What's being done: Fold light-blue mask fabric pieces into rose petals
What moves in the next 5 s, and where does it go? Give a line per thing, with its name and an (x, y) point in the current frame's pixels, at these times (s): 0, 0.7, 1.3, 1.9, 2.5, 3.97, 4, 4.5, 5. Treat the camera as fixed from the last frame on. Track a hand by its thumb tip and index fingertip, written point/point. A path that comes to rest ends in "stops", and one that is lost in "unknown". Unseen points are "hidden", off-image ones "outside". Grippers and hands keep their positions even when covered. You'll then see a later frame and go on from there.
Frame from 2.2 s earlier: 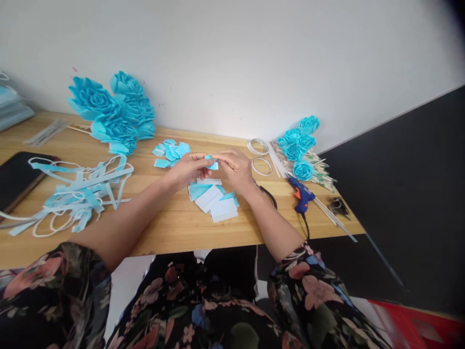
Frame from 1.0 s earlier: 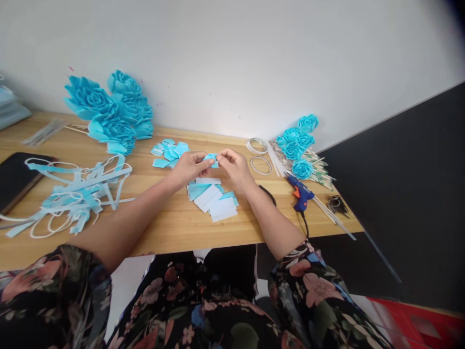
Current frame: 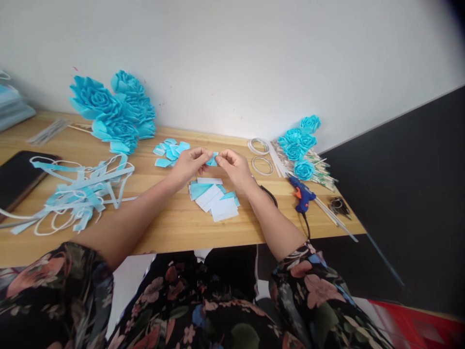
right hand: (217, 157)/(219, 162) (219, 155)/(219, 162) (216, 159)/(217, 161) (220, 155)/(219, 161) (217, 157)/(220, 161) (216, 159)/(219, 163) (216, 158)/(219, 163) (258, 145)/(255, 147) (212, 161)/(214, 166)

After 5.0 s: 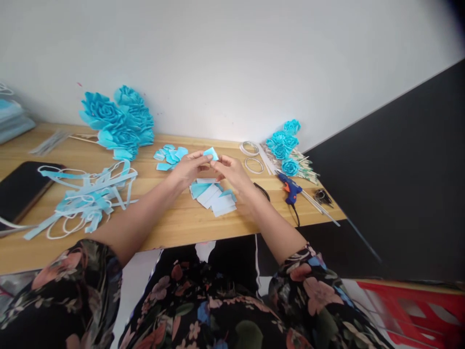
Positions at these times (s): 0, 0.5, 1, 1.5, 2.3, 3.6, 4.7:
right hand: (211, 162)/(212, 166) (232, 169)/(230, 171) (246, 177)/(243, 174) (247, 175)/(243, 176) (250, 174)/(247, 175) (216, 156)/(217, 132) (218, 160)/(211, 143)

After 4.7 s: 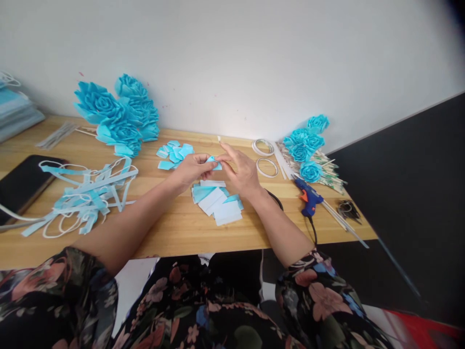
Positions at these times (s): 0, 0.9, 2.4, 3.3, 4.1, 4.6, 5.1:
right hand: (223, 162)/(217, 143) (227, 156)/(232, 131) (223, 159)/(228, 137) (219, 162)/(224, 138) (220, 163)/(221, 164) stops

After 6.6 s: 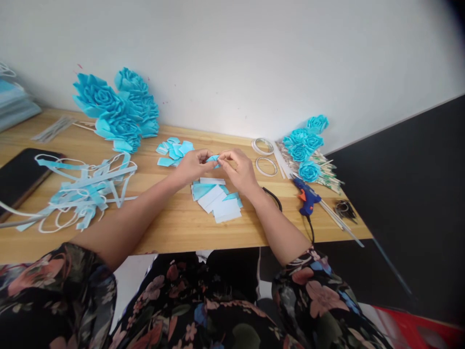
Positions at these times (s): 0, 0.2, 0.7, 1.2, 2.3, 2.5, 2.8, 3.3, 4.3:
left hand: (221, 163)/(212, 165) (218, 164)/(211, 166) (218, 165)/(213, 167) (216, 155)/(215, 150) (220, 167)/(214, 170) (221, 167)/(214, 169) (221, 163)/(215, 166) (218, 155)/(210, 161) (215, 158)/(210, 163)
right hand: (220, 160)/(219, 162) (220, 160)/(218, 163) (222, 161)/(217, 148) (223, 160)/(220, 144) (224, 156)/(223, 144) (228, 152)/(224, 144) (223, 156)/(223, 144) (221, 159)/(220, 144) (253, 176)/(250, 175)

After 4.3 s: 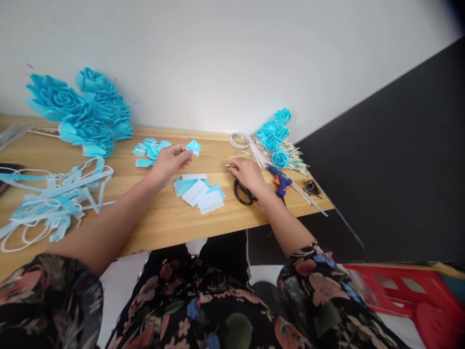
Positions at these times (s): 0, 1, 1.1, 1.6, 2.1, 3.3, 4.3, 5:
small light-blue fabric piece: (193, 147) (197, 150) (198, 151) (201, 156) (200, 156) (199, 155) (204, 159) (206, 159)
small white tape piece: hidden (230, 157) (227, 155) (207, 152) hidden hidden hidden hidden
left hand: (193, 153)/(189, 158) (196, 154)/(192, 160) (197, 155)/(192, 163) (199, 157)/(195, 166) (199, 158)/(195, 167) (199, 156)/(194, 165) (202, 163)/(197, 169) (202, 163)/(198, 169)
right hand: (232, 167)/(230, 167) (234, 157)/(232, 160) (231, 155)/(229, 157) (213, 154)/(205, 153) (213, 157)/(204, 155) (209, 158)/(201, 157) (207, 160)/(205, 143) (214, 152)/(210, 141)

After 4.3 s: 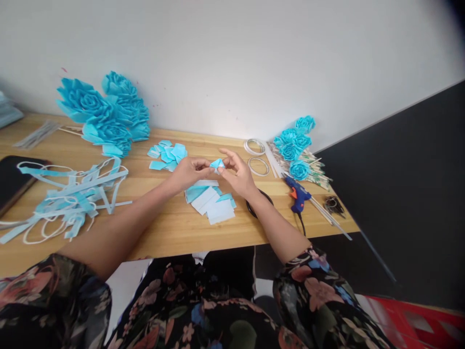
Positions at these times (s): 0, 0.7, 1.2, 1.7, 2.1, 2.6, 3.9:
right hand: (220, 168)/(219, 150) (228, 160)/(225, 148) (220, 165)/(221, 153) (219, 167)/(220, 147) (221, 165)/(219, 148) (219, 166)/(219, 149) (214, 174)/(226, 180)

